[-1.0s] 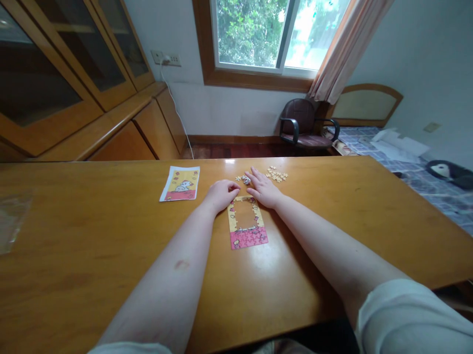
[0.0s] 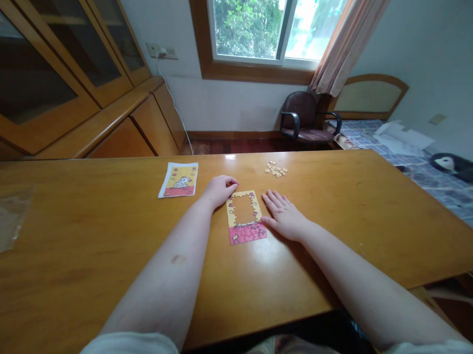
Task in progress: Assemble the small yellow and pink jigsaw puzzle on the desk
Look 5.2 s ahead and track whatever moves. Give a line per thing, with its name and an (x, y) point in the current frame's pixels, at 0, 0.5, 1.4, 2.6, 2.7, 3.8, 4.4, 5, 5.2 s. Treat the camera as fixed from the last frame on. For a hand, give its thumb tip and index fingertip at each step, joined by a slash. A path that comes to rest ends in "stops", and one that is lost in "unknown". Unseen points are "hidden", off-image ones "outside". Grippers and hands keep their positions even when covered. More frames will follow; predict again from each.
bunch of white puzzle pieces: (262, 192) (273, 204) (276, 202) stops
right hand: (259, 217)/(261, 195) (281, 199)/(272, 197) (283, 200)/(283, 200) (279, 200)/(278, 201) (273, 209)/(271, 208) (275, 215)/(274, 216) (293, 197)/(289, 198) (295, 199)/(286, 198) (295, 202)/(283, 199)

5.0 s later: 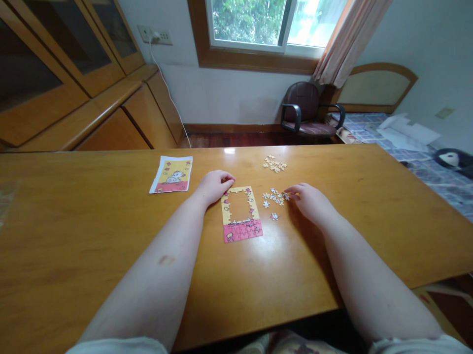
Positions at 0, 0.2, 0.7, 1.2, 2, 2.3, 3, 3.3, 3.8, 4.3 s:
white puzzle piece: hidden hidden hidden hidden (274, 200) (273, 204) (253, 224) (253, 233) (251, 231) (250, 229)
right hand: (293, 195)/(284, 194) (294, 198)/(281, 195) (293, 198)/(283, 197) (292, 198)/(284, 195) (276, 201)/(269, 200) (277, 207)/(269, 204) (256, 228)/(251, 228) (259, 228)/(250, 225) (254, 233)/(249, 233) (253, 232)/(252, 228)

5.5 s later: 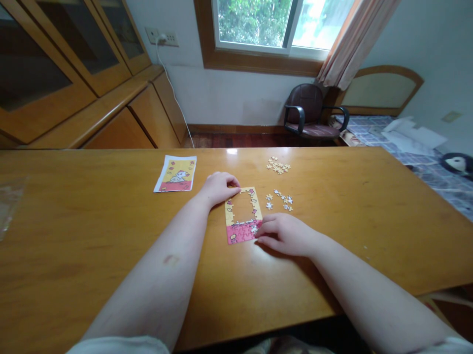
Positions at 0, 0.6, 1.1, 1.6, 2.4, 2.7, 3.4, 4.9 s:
white puzzle piece: (254, 229) (251, 230) (248, 226) (246, 221) stops
right hand: (260, 240)/(256, 242) (260, 238)/(254, 238) (257, 242)/(250, 237) (252, 245)/(247, 230) (249, 245)/(244, 225) (249, 246)/(243, 223) (248, 251)/(243, 219) (299, 195)/(294, 196)

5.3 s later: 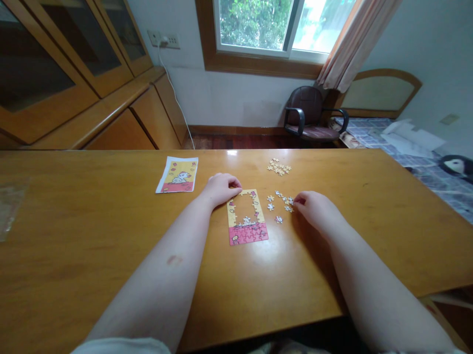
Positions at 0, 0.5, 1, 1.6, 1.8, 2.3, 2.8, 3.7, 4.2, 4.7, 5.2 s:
white puzzle piece: (289, 208) (287, 209) (290, 216) (280, 220) (264, 227) (253, 233) (249, 229) (243, 223) stops
right hand: (295, 203)/(294, 205) (288, 211)/(286, 211) (293, 218)/(289, 218) (287, 230)/(284, 232) (273, 230)/(267, 234) (255, 234)/(248, 234) (254, 244)/(251, 237) (251, 252)/(243, 223) (250, 252)/(243, 223) (248, 253)/(240, 220) (247, 256)/(239, 222)

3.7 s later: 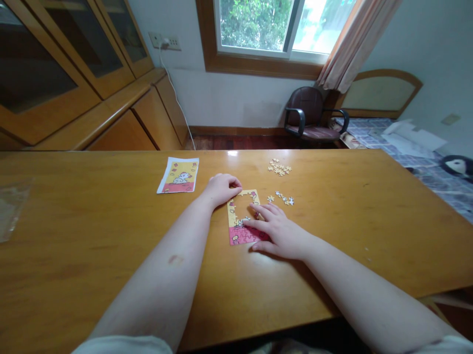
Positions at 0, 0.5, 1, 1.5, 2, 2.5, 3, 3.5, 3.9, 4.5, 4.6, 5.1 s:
white puzzle piece: (285, 199) (285, 199) (285, 199) (285, 199) (285, 199) (284, 200) (284, 202) (262, 221) (255, 226) (254, 225) stops
right hand: (251, 252)/(244, 223) (251, 252)/(244, 223) (248, 253)/(241, 221) (247, 256)/(239, 223) (248, 254)/(240, 220) (265, 212)/(264, 206) (285, 203)/(284, 204) (266, 222)/(262, 222) (260, 226)/(257, 226) (260, 235)/(255, 232) (259, 236)/(255, 232) (258, 237)/(254, 228)

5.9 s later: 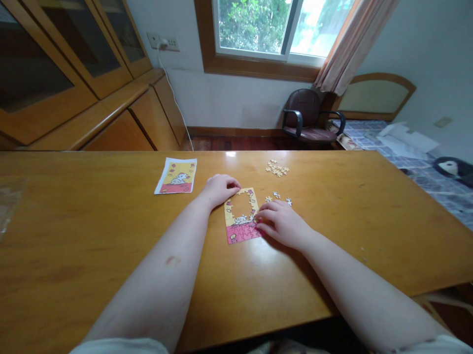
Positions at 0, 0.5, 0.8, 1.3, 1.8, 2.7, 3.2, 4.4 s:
right hand: (256, 226)/(255, 222) (253, 220)/(249, 220) (254, 221)/(250, 222) (253, 224)/(251, 223) (253, 224)/(254, 224) (252, 228)/(249, 221) (254, 226)/(252, 223) (296, 196)/(292, 198)

